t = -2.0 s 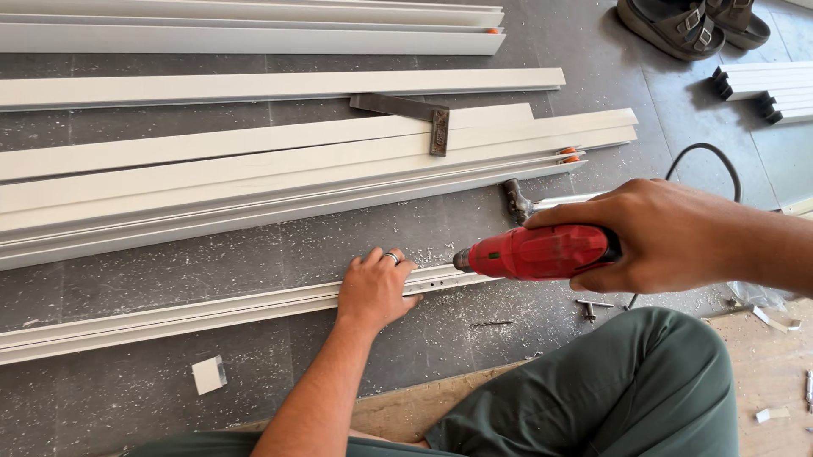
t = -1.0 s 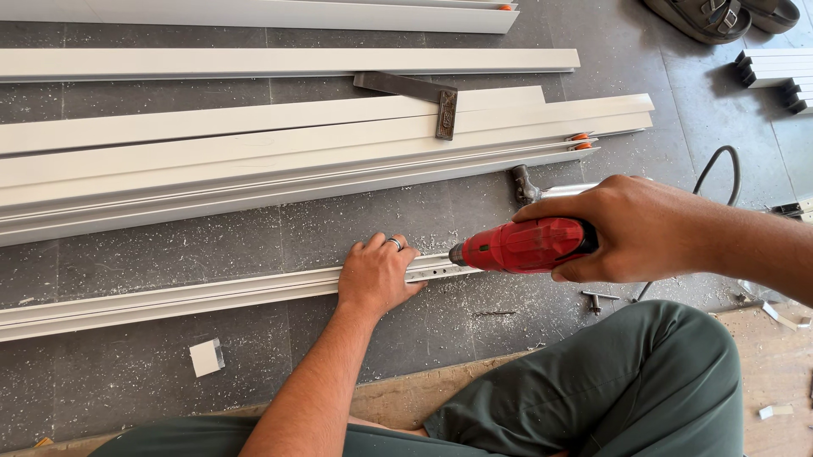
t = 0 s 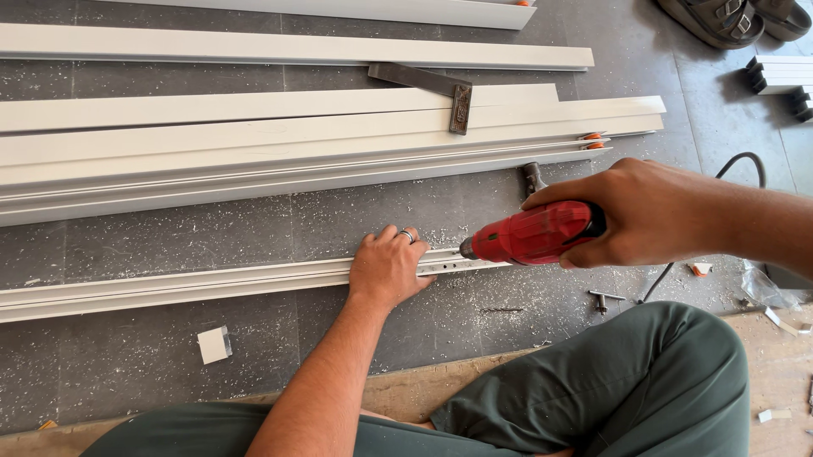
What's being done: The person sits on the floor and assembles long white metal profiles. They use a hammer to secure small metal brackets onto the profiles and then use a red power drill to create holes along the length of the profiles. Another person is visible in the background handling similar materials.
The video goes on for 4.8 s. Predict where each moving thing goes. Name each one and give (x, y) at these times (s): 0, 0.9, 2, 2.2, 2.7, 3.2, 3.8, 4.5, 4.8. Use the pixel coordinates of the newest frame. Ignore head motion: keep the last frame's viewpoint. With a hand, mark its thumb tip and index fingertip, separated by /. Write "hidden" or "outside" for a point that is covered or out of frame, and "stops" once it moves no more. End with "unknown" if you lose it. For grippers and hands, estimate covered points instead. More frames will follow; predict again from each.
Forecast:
red power drill: (536, 235) (517, 246) (518, 254) (515, 259) (514, 253) (517, 253) (520, 252) (508, 244) (538, 238)
right hand: (563, 267)/(527, 203) (536, 279)/(516, 217) (556, 290)/(502, 226) (562, 292)/(495, 235) (563, 273)/(492, 230) (566, 271)/(491, 238) (567, 274)/(492, 237) (552, 272)/(486, 222) (575, 275)/(523, 207)

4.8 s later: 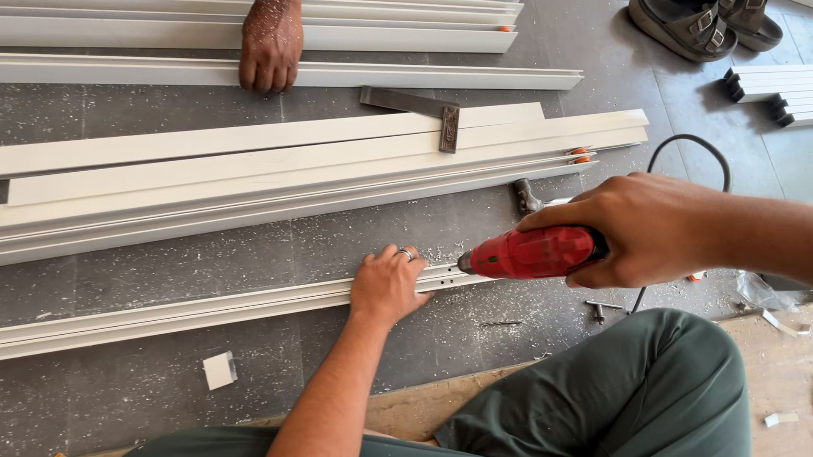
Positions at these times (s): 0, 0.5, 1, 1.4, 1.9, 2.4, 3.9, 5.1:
red power drill: (533, 253) (527, 254) (528, 255) (527, 256) (501, 253) (498, 250) (498, 262) (606, 302)
right hand: (571, 287)/(517, 224) (555, 294)/(511, 230) (557, 293)/(513, 229) (554, 294)/(510, 230) (513, 285)/(503, 229) (524, 281)/(493, 220) (539, 286)/(482, 241) (663, 355)/(581, 285)

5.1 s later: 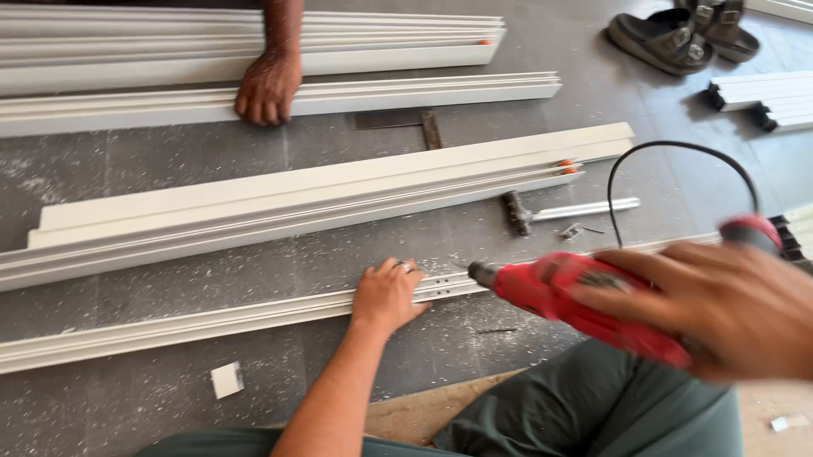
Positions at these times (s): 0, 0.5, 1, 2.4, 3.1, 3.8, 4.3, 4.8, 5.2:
red power drill: (591, 302) (650, 380) outside outside outside (724, 382) (543, 290) (530, 288) (528, 261)
long white metal profile with drilled holes: (339, 303) (322, 304) (313, 303) (301, 308) (313, 315) (312, 316) (312, 312) (315, 308) (317, 305)
left hand: (427, 308)/(422, 276) (407, 313)/(395, 271) (403, 306)/(385, 271) (393, 312)/(388, 273) (409, 315)/(391, 281) (412, 318)/(395, 279) (411, 314)/(389, 275) stops

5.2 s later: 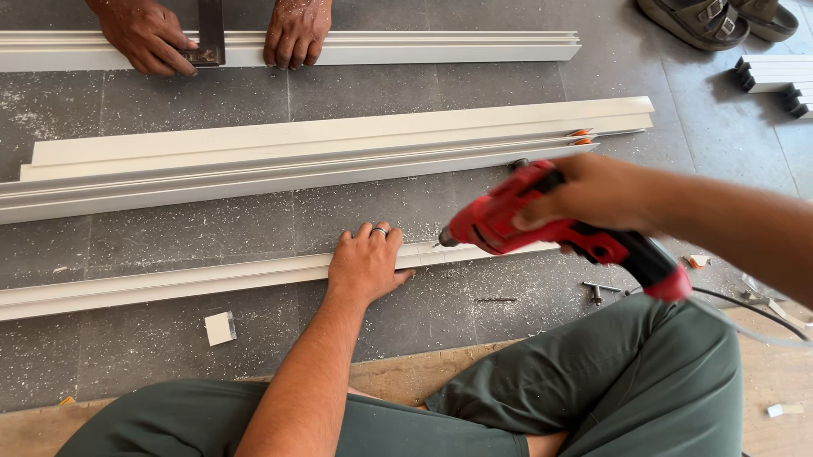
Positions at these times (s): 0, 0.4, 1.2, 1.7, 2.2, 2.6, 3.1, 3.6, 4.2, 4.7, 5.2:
red power drill: (527, 213) (478, 224) (464, 244) (435, 230) (432, 222) (431, 224) (435, 227) (459, 207) (483, 195) (513, 127) (528, 128)
long white metal profile with drilled holes: (315, 267) (317, 267) (321, 269) (326, 271) (327, 269) (326, 270) (325, 271) (323, 269) (320, 267) (305, 278) (297, 288)
left hand: (410, 279)/(392, 239) (411, 279)/(396, 241) (412, 283)/(394, 245) (413, 283)/(397, 246) (411, 283)/(396, 251) (411, 282)/(396, 252) (412, 283)/(396, 253) (411, 281)/(397, 248) (411, 280)/(397, 246) (403, 282)/(391, 253) (397, 295)/(386, 259)
right hand: (511, 226)/(525, 207) (478, 243)/(479, 209) (529, 273)/(484, 214) (532, 259)/(476, 207) (530, 255)/(471, 208) (529, 258)/(460, 214) (514, 247)/(446, 230) (533, 254)/(480, 203) (531, 251)/(492, 192) (545, 231)/(510, 173) (558, 226)/(532, 173)

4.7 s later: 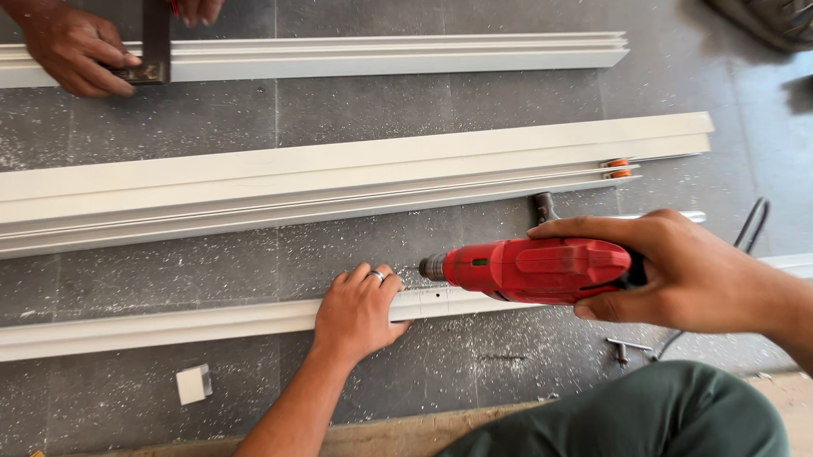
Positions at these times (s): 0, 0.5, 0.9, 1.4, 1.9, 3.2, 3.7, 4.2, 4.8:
red power drill: (540, 270) (556, 249) (563, 242) (568, 244) (576, 269) (491, 311) (471, 316) (472, 318) (480, 318)
long white metal profile with drilled holes: (300, 316) (290, 328) (290, 322) (288, 323) (296, 319) (312, 306) (319, 305) stops
right hand: (573, 316)/(535, 230) (589, 291)/(563, 218) (592, 286)/(575, 217) (595, 285)/(583, 217) (610, 317)/(584, 234) (521, 360)/(493, 276) (517, 364)/(467, 278) (516, 367)/(461, 281) (531, 368)/(467, 282)

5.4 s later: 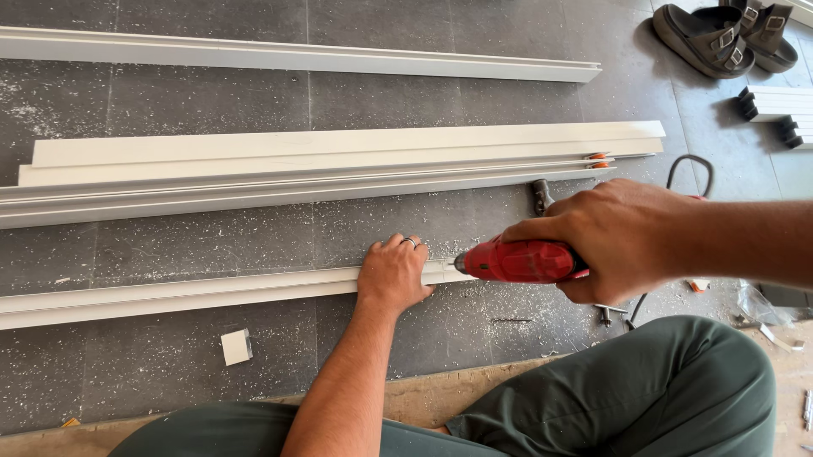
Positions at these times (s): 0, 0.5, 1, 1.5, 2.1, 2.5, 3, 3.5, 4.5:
red power drill: (521, 259) (520, 258) (506, 254) (585, 271) (572, 273) (573, 278) (570, 278) (566, 274) (559, 271)
right hand: (567, 288)/(501, 234) (575, 281)/(499, 237) (549, 275)/(484, 238) (622, 316)/(576, 234) (603, 311)/(564, 240) (608, 318)/(566, 244) (600, 316)/(562, 244) (589, 313)/(561, 239) (577, 306)/(552, 237)

